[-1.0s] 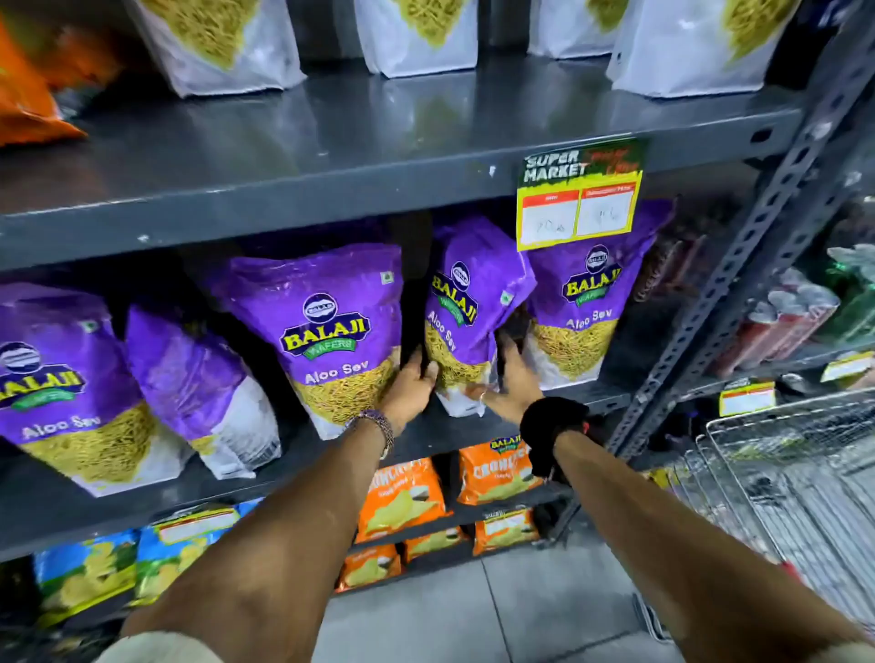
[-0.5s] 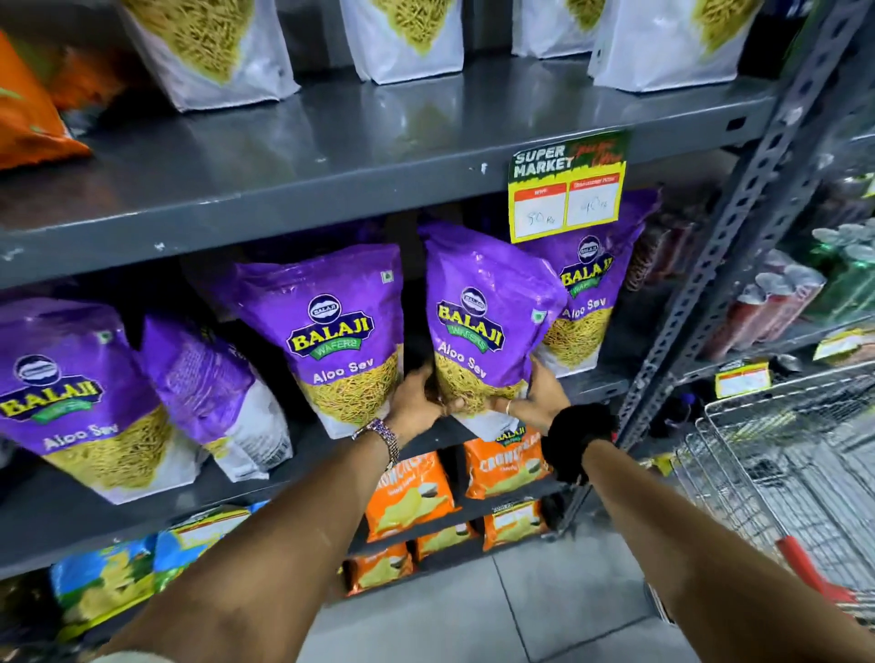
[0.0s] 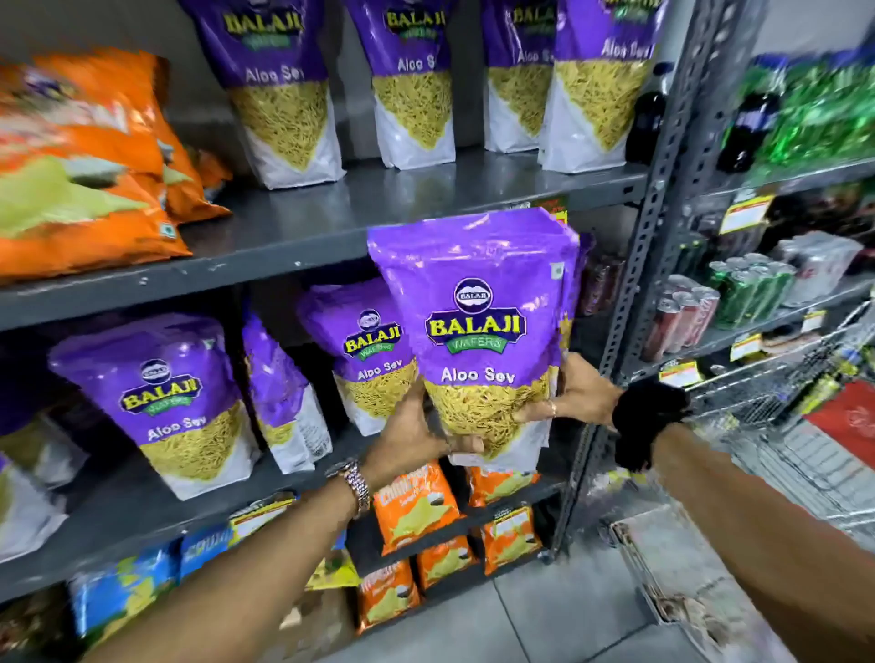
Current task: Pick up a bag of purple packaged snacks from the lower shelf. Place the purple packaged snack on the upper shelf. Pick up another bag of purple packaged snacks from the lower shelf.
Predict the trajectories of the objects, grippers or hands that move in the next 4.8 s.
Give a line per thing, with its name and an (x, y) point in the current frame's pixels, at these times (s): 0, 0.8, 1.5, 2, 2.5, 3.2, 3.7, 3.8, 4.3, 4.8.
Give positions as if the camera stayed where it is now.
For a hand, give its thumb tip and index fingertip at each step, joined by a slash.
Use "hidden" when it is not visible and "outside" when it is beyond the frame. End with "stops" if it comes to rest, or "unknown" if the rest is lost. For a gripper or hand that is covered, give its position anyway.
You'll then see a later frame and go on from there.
purple Balaji Aloo Sev bag: (479, 335) (294, 54) (300, 167) stops
purple Balaji Aloo Sev bag: (284, 396) (284, 396) (284, 396) (284, 396) (280, 372) (313, 373) (321, 372) (317, 377) (277, 289) (347, 15)
left hand: (479, 447)/(453, 384) (317, 166)/(253, 115) (249, 144)/(198, 120) (202, 374)/(199, 353) (247, 448)/(243, 413) (286, 442)/(267, 396) (308, 448)/(278, 411) (306, 457)/(269, 423) (263, 432)/(214, 376) (362, 173)/(291, 127)
right hand: (510, 416)/(508, 367) (344, 144)/(355, 110) (316, 115)/(333, 84) (305, 356)/(304, 332) (265, 461)/(304, 387) (304, 449)/(321, 402) (319, 443)/(338, 399) (325, 450)/(338, 403) (325, 400)/(331, 353) (417, 145)/(429, 109)

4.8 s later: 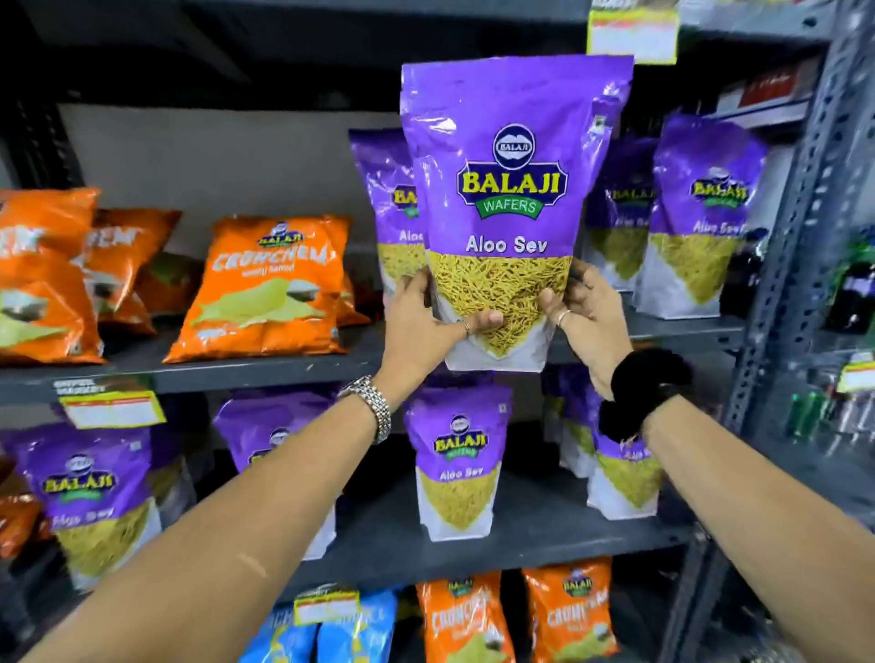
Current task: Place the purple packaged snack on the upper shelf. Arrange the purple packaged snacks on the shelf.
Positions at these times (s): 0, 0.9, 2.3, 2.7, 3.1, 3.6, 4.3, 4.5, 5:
purple Balaji Aloo Sev bag: (506, 215) (554, 216) (545, 304) (545, 304) (545, 304) (545, 304) (545, 304) hidden hidden
purple Balaji Aloo Sev bag: (626, 465) (626, 465) (619, 434) (634, 444) stops
purple Balaji Aloo Sev bag: (459, 458) (459, 458) (459, 458) (459, 458) (472, 443) (462, 440) (482, 443) stops
purple Balaji Aloo Sev bag: (271, 444) (271, 444) (271, 444) (271, 444) (271, 444) (271, 444) (271, 444) (289, 455) (290, 454)
left hand: (505, 316)/(454, 278) (567, 269)/(529, 259) (611, 482)/(613, 471) (550, 515)/(540, 500) (447, 505)/(453, 509) (431, 483)/(436, 491) (255, 519)/(256, 527) (256, 502)/(281, 510) (241, 500)/(269, 514)
right hand: (543, 297)/(553, 271) (589, 267)/(598, 245) (657, 459)/(648, 464) (626, 502)/(617, 501) (513, 479)/(499, 494) (500, 467)/(486, 489) (371, 506)/(364, 520) (337, 488)/(323, 507) (334, 516)/(328, 524)

